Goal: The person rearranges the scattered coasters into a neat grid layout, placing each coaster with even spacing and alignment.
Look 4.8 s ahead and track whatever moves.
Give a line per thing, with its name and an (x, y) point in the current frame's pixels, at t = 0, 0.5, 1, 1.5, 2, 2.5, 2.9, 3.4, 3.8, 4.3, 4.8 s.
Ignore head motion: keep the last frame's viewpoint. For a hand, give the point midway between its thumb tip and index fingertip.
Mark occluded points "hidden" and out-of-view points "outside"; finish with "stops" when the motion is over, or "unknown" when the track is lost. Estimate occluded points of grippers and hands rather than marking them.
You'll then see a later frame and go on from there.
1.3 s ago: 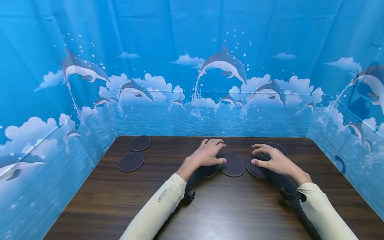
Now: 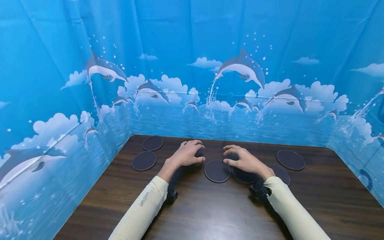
left hand: (200, 154) (189, 150) (182, 151) (176, 153) (169, 154) (163, 154) (157, 154) (148, 157) (142, 160) (138, 160) (137, 161)
right hand: (219, 158) (208, 162) (204, 160) (197, 161) (189, 161) (182, 161) (177, 161) (171, 163) (166, 163) (155, 165) (151, 163)

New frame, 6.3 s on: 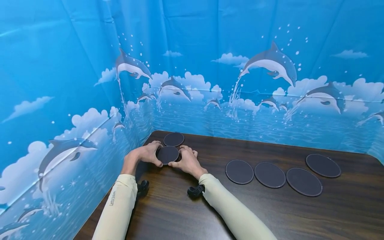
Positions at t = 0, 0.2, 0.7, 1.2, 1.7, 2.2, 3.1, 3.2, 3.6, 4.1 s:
round black coaster: (168, 155) (169, 153) (179, 151) (183, 148) (189, 149) (198, 150) (215, 158) (217, 160) (224, 165) (232, 172)
left hand: (159, 156) (162, 154) (171, 151) (175, 148) (181, 150) (190, 150) (207, 158) (209, 160) (215, 164) (222, 173)
right hand: (168, 159) (171, 158) (181, 154) (186, 152) (192, 153) (201, 153) (219, 163) (222, 165) (229, 169) (238, 178)

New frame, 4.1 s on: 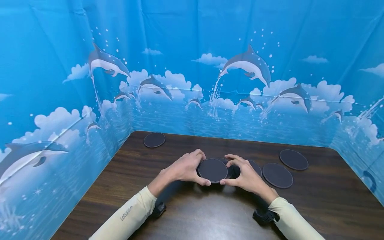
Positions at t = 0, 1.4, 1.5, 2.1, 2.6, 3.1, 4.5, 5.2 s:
round black coaster: (213, 170) (220, 194) (220, 195) (221, 197) stops
left hand: (203, 172) (209, 190) (208, 191) (208, 194) (208, 196) (199, 186) (173, 151) (158, 145)
right hand: (219, 175) (227, 197) (227, 198) (228, 200) (228, 200) (227, 191) (198, 150) (180, 151)

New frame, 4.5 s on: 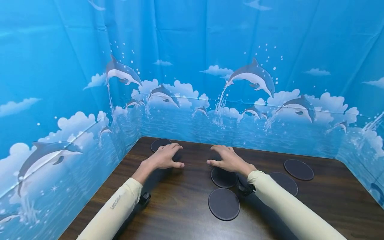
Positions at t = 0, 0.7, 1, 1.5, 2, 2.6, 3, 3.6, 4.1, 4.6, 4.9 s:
round black coaster: (161, 145) (161, 145) (161, 145) (161, 145) (161, 145) (161, 145) (162, 146) (163, 147) (163, 146) (165, 144) (171, 143)
left hand: (179, 155) (165, 149) (158, 150) (153, 149) (150, 149) (151, 149) (152, 150) (152, 151) (152, 151) (154, 149) (160, 148)
right hand: (204, 155) (186, 156) (183, 156) (180, 154) (175, 152) (167, 149) (163, 150) (164, 153) (165, 151) (168, 148) (174, 147)

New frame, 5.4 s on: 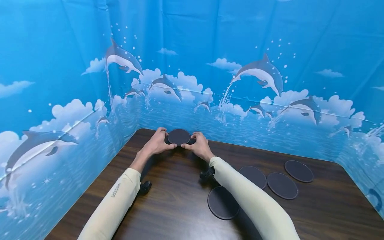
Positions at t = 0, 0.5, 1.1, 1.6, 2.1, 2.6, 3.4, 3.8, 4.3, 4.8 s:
round black coaster: (179, 137) (186, 137) (195, 140) (200, 144) (205, 145) (216, 147) (242, 157) (246, 161) (252, 171) (255, 178)
left hand: (168, 141) (174, 141) (183, 143) (187, 146) (192, 149) (202, 151) (227, 159) (232, 164) (236, 174) (237, 181)
right hand: (182, 141) (188, 142) (198, 145) (202, 150) (208, 151) (219, 154) (246, 165) (251, 170) (258, 179) (261, 186)

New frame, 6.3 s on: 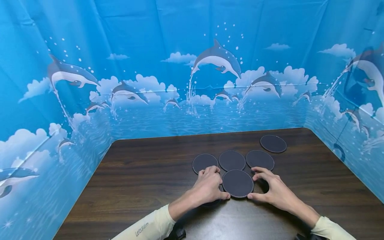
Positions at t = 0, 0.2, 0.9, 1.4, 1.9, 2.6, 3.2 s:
left hand: (220, 194) (219, 197) (220, 197) (220, 197) (220, 197) (246, 162) (258, 143)
right hand: (245, 189) (245, 191) (247, 193) (247, 196) (248, 195) (271, 151) (277, 148)

